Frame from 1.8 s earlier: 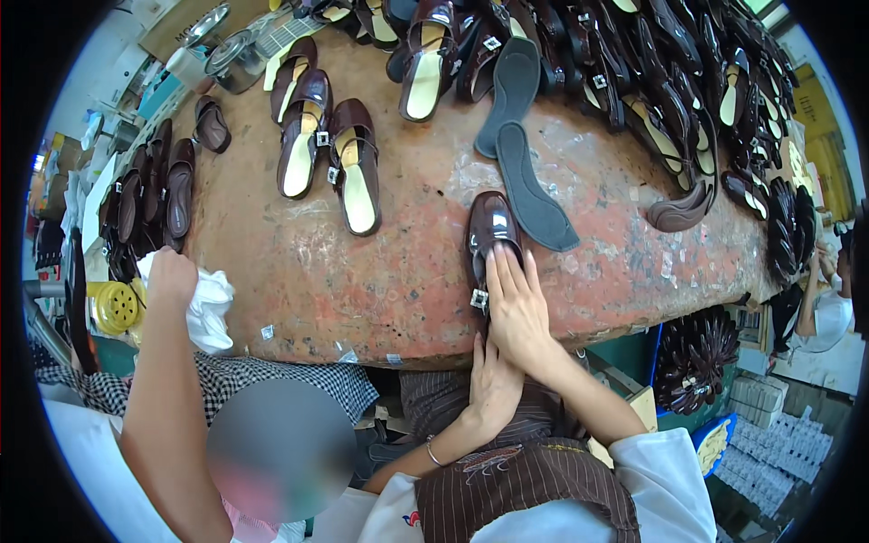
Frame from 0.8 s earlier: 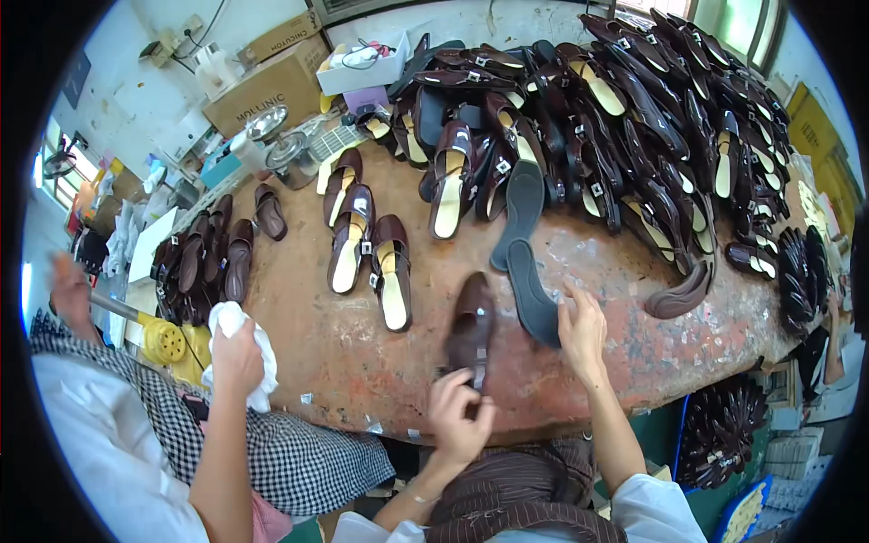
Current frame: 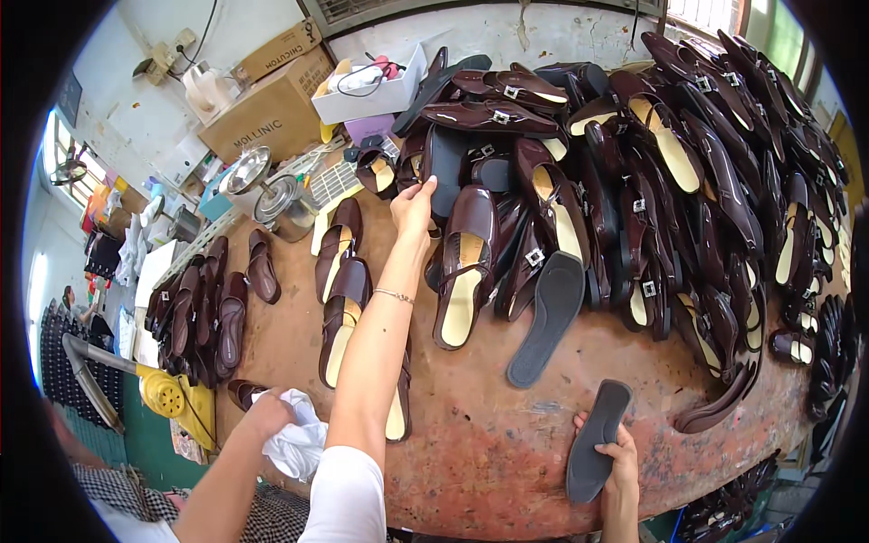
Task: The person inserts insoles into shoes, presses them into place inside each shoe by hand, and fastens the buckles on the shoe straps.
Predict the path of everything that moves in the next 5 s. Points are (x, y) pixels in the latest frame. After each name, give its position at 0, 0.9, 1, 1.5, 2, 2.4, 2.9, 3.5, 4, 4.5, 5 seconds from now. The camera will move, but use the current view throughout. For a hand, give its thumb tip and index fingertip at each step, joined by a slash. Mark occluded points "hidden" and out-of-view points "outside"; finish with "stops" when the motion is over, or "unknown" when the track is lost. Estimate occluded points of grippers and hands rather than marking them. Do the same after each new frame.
brown insole with dark grey underside: (596, 441) (604, 445) (598, 446) (610, 425) (631, 449) (626, 502) (578, 489) (610, 487) (593, 518) (529, 530) (521, 526)
burgundy buckled mule shoe: (466, 269) (466, 269) (466, 269) (484, 244) (488, 460) (499, 483) (483, 471) (409, 334) stops
burgundy buckled mule shoe: hidden hidden hidden hidden hidden hidden hidden (704, 337) (626, 378) (565, 451) (565, 451)
burgundy buckled mule shoe: hidden hidden hidden hidden hidden hidden hidden (719, 326) (647, 394) (584, 402) (436, 327)
burgundy mule shoe with black sole: (443, 170) (404, 298) (404, 298) (404, 298) (404, 298) (404, 298) (404, 298) (404, 298) (404, 298) (404, 298) hidden
left hand: (434, 176)/(427, 182) (370, 325)/(355, 306) (411, 291)/(395, 272) (531, 254)/(495, 194) (516, 483)/(549, 433) (426, 508)/(416, 491) (469, 503)/(462, 496) (682, 364)/(668, 355) (612, 379)/(608, 377) (527, 416)/(523, 407) (407, 366)/(418, 353)
right hand: (599, 450)/(594, 415) (619, 422)/(599, 414) (615, 428)/(597, 412) (627, 414)/(605, 404) (667, 425)/(645, 397) (660, 475)/(634, 464) (578, 502)/(585, 487) (632, 462)/(597, 462) (616, 468)/(584, 471) (545, 519)/(552, 503) (537, 540)/(539, 529)

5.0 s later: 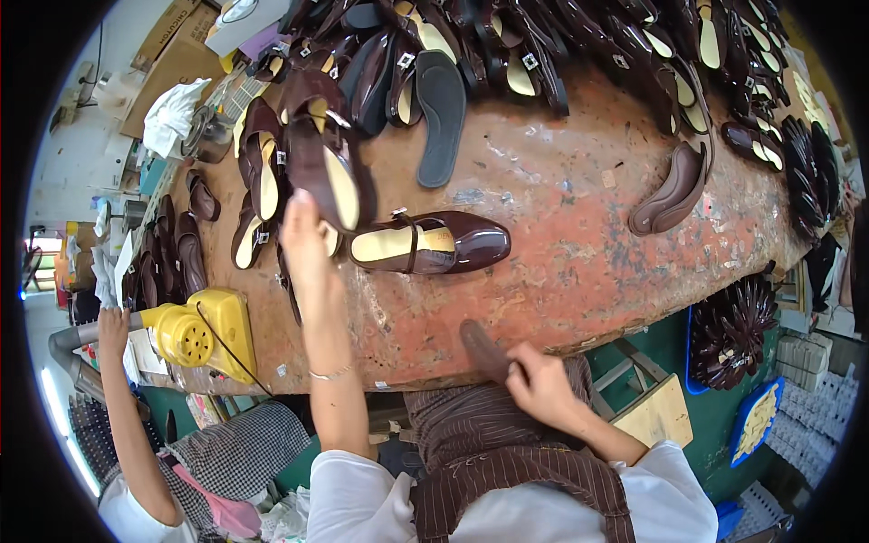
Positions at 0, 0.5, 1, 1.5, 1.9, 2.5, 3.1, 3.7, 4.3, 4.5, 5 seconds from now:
brown insole with dark grey underside: (489, 353) (522, 321) (447, 337) (424, 339) (409, 343) (419, 340) (426, 339) hidden hidden hidden (428, 288)
burgundy buckled mule shoe: (432, 244) (426, 248) (413, 338) (422, 337) (420, 336) (423, 333) (436, 283) (422, 278) (420, 290) (403, 287) (430, 277)
burgundy buckled mule shoe: (323, 149) (329, 205) stops
left hand: (305, 192)/(316, 182) (413, 281)/(411, 274) (382, 367)/(351, 356) (391, 358)/(365, 338) (392, 350)/(374, 337) (367, 340)/(370, 339) (501, 376)/(488, 345) (506, 363)/(493, 332) (515, 350)/(504, 321) (488, 360)/(477, 332) (493, 369)/(484, 346)
right hand: (513, 368)/(511, 354) (545, 331)/(552, 288) (501, 341)/(482, 324) (412, 354)/(408, 349) (417, 349)/(414, 343) (435, 357)/(419, 345) (463, 351)/(446, 335) (441, 280)/(434, 270) (462, 293)/(446, 255) (421, 291)/(416, 274) (440, 312)/(431, 280)

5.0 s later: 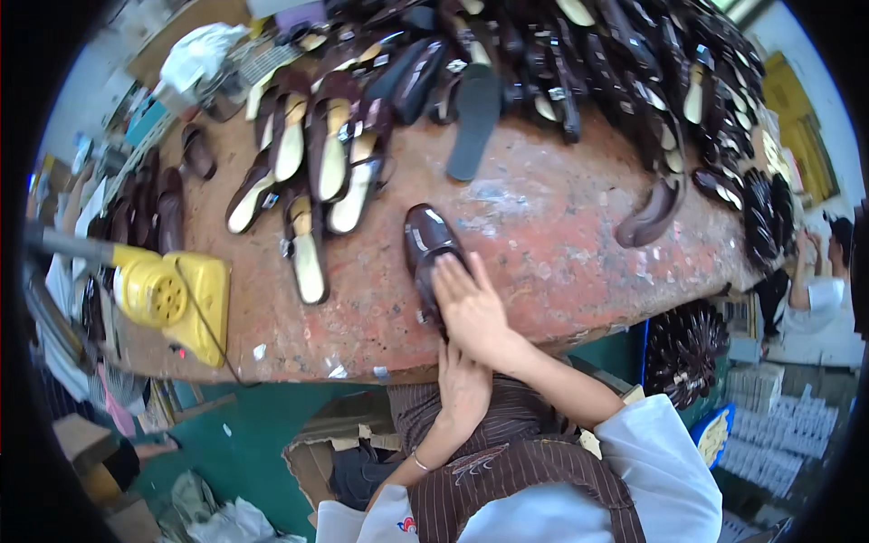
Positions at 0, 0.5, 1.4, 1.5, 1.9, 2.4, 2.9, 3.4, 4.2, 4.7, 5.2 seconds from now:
brown insole with dark grey underside: (441, 271) (375, 297) (266, 340) stops
burgundy buckled mule shoe: (333, 136) (333, 136) (333, 136) (333, 136) (333, 136) (333, 136) (319, 120) (430, 234) (443, 324) (428, 323) (433, 326)
burgundy buckled mule shoe: (437, 265) (398, 264) (259, 323) stops
brown insole with dark grey underside: hidden hidden (675, 187) (668, 186) (640, 202) (591, 263) (521, 377) (553, 319) (508, 309) (438, 321) (446, 319)
left hand: (487, 362)/(480, 338) (479, 359)/(468, 327) (324, 271)/(305, 266) (337, 264)/(318, 261) (345, 320)/(337, 316) (367, 312)/(359, 307) (351, 156)/(322, 139) (414, 291)/(407, 269) (409, 352)/(357, 332) (415, 355)/(360, 327) (400, 334)/(375, 325)
right hand: (445, 300)/(438, 268) (409, 273)/(414, 268) (671, 193)/(684, 177) (672, 189)/(690, 175) (648, 181)/(666, 159) (612, 230)/(579, 243) (528, 343)/(495, 351) (570, 280)/(535, 293) (494, 339)/(479, 328) (427, 345)/(412, 340) (437, 337)/(424, 331)

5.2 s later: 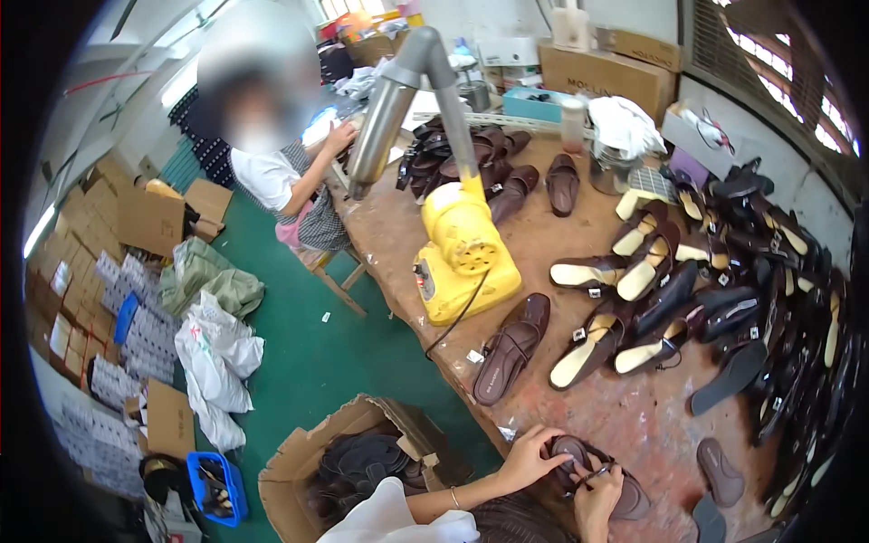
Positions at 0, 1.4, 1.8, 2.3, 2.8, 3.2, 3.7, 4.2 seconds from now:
burgundy buckled mule shoe: (595, 474) (625, 455) (633, 460) (636, 455) (634, 446) (630, 456) stops
brown insole with dark grey underside: (597, 476) (617, 458) (613, 492) (623, 478) (631, 464) (637, 454) hidden hidden
left hand: (567, 454)/(561, 433) (569, 477)/(564, 471) (572, 535)/(594, 516) (573, 530)/(590, 512) (572, 528)/(590, 509) (587, 529)/(602, 512) (593, 523)/(612, 503) (595, 518)/(616, 499)
right hand: (577, 479)/(578, 468) (653, 443)/(673, 423) (599, 513)/(614, 492) (618, 475)/(637, 450) (617, 472)/(630, 447) (614, 488)/(629, 451) (633, 470)/(644, 439) (630, 463)/(648, 438)

